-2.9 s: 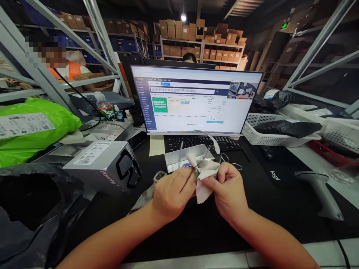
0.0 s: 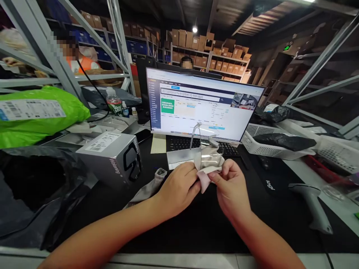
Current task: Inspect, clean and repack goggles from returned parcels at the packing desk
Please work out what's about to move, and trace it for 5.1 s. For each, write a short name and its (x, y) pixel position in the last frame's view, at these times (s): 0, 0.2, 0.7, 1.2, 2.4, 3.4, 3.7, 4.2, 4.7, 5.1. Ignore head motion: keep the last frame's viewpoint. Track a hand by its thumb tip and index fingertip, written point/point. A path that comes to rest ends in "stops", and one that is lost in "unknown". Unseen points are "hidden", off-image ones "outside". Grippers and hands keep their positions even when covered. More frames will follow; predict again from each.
clear-lens goggles: (206, 163) (204, 167) (213, 161) (207, 164) (210, 161) (205, 172) (211, 171) (212, 171) (203, 176) (209, 174)
light gray cleaning cloth: (208, 169) (204, 173) (215, 166) (204, 172) (212, 166) (205, 171) (216, 165) (218, 172) (206, 180) (214, 177)
left hand: (200, 180)/(204, 178) (197, 180)/(201, 183) (201, 178)/(197, 188) (195, 177)/(192, 187) (198, 177)/(192, 188) (200, 176)/(196, 190) (202, 178)/(199, 190) (203, 181)/(200, 193) (202, 183)/(197, 194) (202, 182)/(196, 195)
right hand: (210, 171)/(225, 175) (200, 180)/(219, 184) (228, 160)/(235, 170) (207, 179)/(222, 189) (219, 170)/(221, 158) (197, 181)/(208, 170) (217, 163)/(211, 152) (214, 166)/(215, 168) (204, 183)/(200, 172) (213, 170)/(214, 168)

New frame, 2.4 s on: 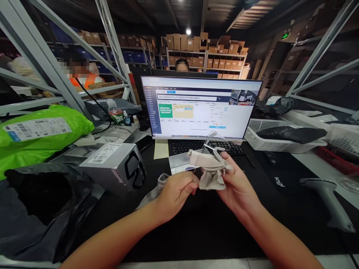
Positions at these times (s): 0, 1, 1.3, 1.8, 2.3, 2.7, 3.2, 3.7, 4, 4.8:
clear-lens goggles: (209, 164) (204, 176) (210, 175) (211, 175) (202, 181) (209, 178) (212, 174) (208, 171) (201, 174) (206, 171)
light gray cleaning cloth: (210, 170) (205, 175) (214, 169) (217, 176) (204, 184) (214, 181) (215, 175) (217, 172) (202, 181) (221, 174)
left hand: (196, 182)/(193, 193) (199, 181)/(198, 195) (201, 183)/(200, 194) (202, 186)/(201, 197) (200, 188)/(198, 199) (201, 187)/(197, 200) (200, 183)/(198, 196) (199, 177)/(195, 192) (196, 176)/(191, 190) (195, 180)/(193, 193)
right hand: (217, 174)/(219, 160) (197, 185)/(208, 173) (214, 166)/(209, 155) (212, 170)/(214, 171) (203, 187)/(199, 177) (211, 174)/(213, 172) (211, 170)/(216, 170) (209, 170)/(212, 163) (196, 184)/(206, 176) (215, 166)/(220, 169)

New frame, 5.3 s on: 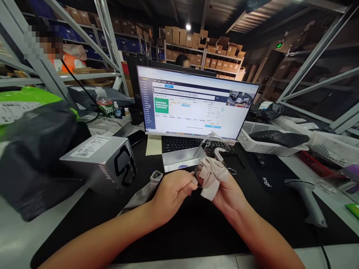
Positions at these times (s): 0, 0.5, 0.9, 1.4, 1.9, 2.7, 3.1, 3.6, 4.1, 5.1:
clear-lens goggles: (204, 174) (211, 183) (199, 174) (198, 162) (200, 174) (208, 169) (200, 162) (191, 169) (197, 173) (200, 165)
light gray cleaning cloth: (211, 176) (216, 170) (207, 192) (219, 169) (209, 176) (217, 175) (219, 177) (198, 191) (201, 180) (223, 170)
left hand: (196, 184)/(191, 197) (201, 189)/(195, 203) (191, 181)/(184, 194) (180, 171)/(178, 185) (194, 183)/(189, 188) (199, 191)/(195, 193) (194, 186)/(188, 150) (189, 171)/(191, 153) (190, 177)/(196, 155) (184, 171)/(197, 153)
right hand: (210, 165)/(207, 163) (216, 164)/(213, 158) (202, 197)/(212, 184) (222, 159)/(223, 158) (198, 177)/(206, 180) (220, 164)/(227, 172) (211, 176)/(230, 188) (200, 190)/(210, 196) (202, 191)/(205, 197) (226, 156)/(231, 155)

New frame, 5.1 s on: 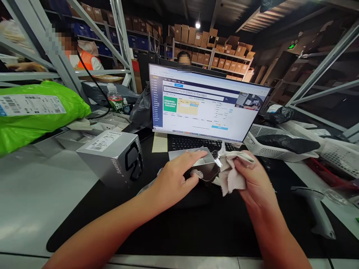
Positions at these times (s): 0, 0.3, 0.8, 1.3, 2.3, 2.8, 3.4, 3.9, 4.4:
clear-lens goggles: (209, 166) (210, 169) (209, 171) (209, 166) (209, 180) (207, 179) (213, 178) stops
light gray cleaning cloth: (231, 172) (229, 162) (219, 158) (233, 151) (216, 191) (212, 185) (227, 172) (215, 183) (218, 184)
left hand: (193, 170)/(207, 154) (195, 172)/(208, 155) (199, 174)/(209, 158) (195, 170)/(207, 153) (201, 188)/(221, 159) (198, 186)/(220, 159) (197, 184)/(218, 157) (196, 187)/(219, 158) (197, 187)/(220, 158)
right hand: (236, 159)/(240, 158) (235, 173)/(230, 162) (218, 174)/(207, 168) (238, 154)/(237, 148) (219, 186)/(209, 175) (213, 182)/(207, 174) (225, 168)/(221, 161) (214, 177)/(211, 171) (218, 178)/(215, 172)

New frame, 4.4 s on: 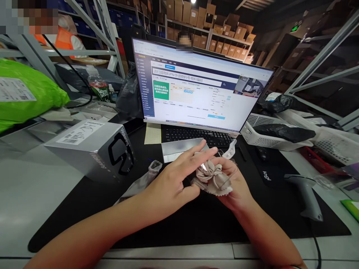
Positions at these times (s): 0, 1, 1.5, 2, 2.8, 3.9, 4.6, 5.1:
clear-lens goggles: (206, 172) (204, 171) (203, 172) (205, 171) (200, 178) (111, 218) (138, 181) (148, 179)
light gray cleaning cloth: (213, 179) (213, 177) (213, 175) (234, 189) (228, 185) stops
left hand: (190, 182)/(216, 150) (191, 179)/(200, 148) (192, 177)/(203, 157) (183, 174)/(203, 157) (177, 178)/(201, 160) (100, 211)/(112, 184) (115, 187)/(129, 164) (128, 182)/(143, 163)
right hand: (213, 173)/(210, 166) (219, 172)/(213, 173) (218, 167)/(215, 171) (233, 182)/(225, 184) (219, 191)/(209, 166) (219, 190)/(212, 183) unknown

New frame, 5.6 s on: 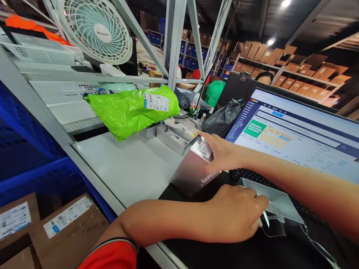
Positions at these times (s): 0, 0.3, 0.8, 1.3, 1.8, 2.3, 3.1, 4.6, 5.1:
clear-lens goggles: (270, 223) (267, 222) (264, 215) (260, 215) (233, 185) (233, 176) (241, 182) hidden (243, 182)
silver box cover with goggles picture: (195, 166) (165, 158) (165, 156) (165, 147) stops
black smartphone: (208, 143) (208, 143) (208, 143) (208, 143) (200, 148) (211, 178) outside outside outside
left hand: (257, 216)/(260, 209) (254, 213)/(262, 204) (251, 206)/(255, 200) (244, 203)/(247, 199) (217, 168)/(225, 168) (214, 168)/(229, 160) (231, 179)/(239, 169) unknown
right hand: (203, 173)/(197, 134) (169, 164)/(169, 126) (163, 163)/(164, 127) (210, 142)/(208, 140) (203, 148)/(197, 143) unknown

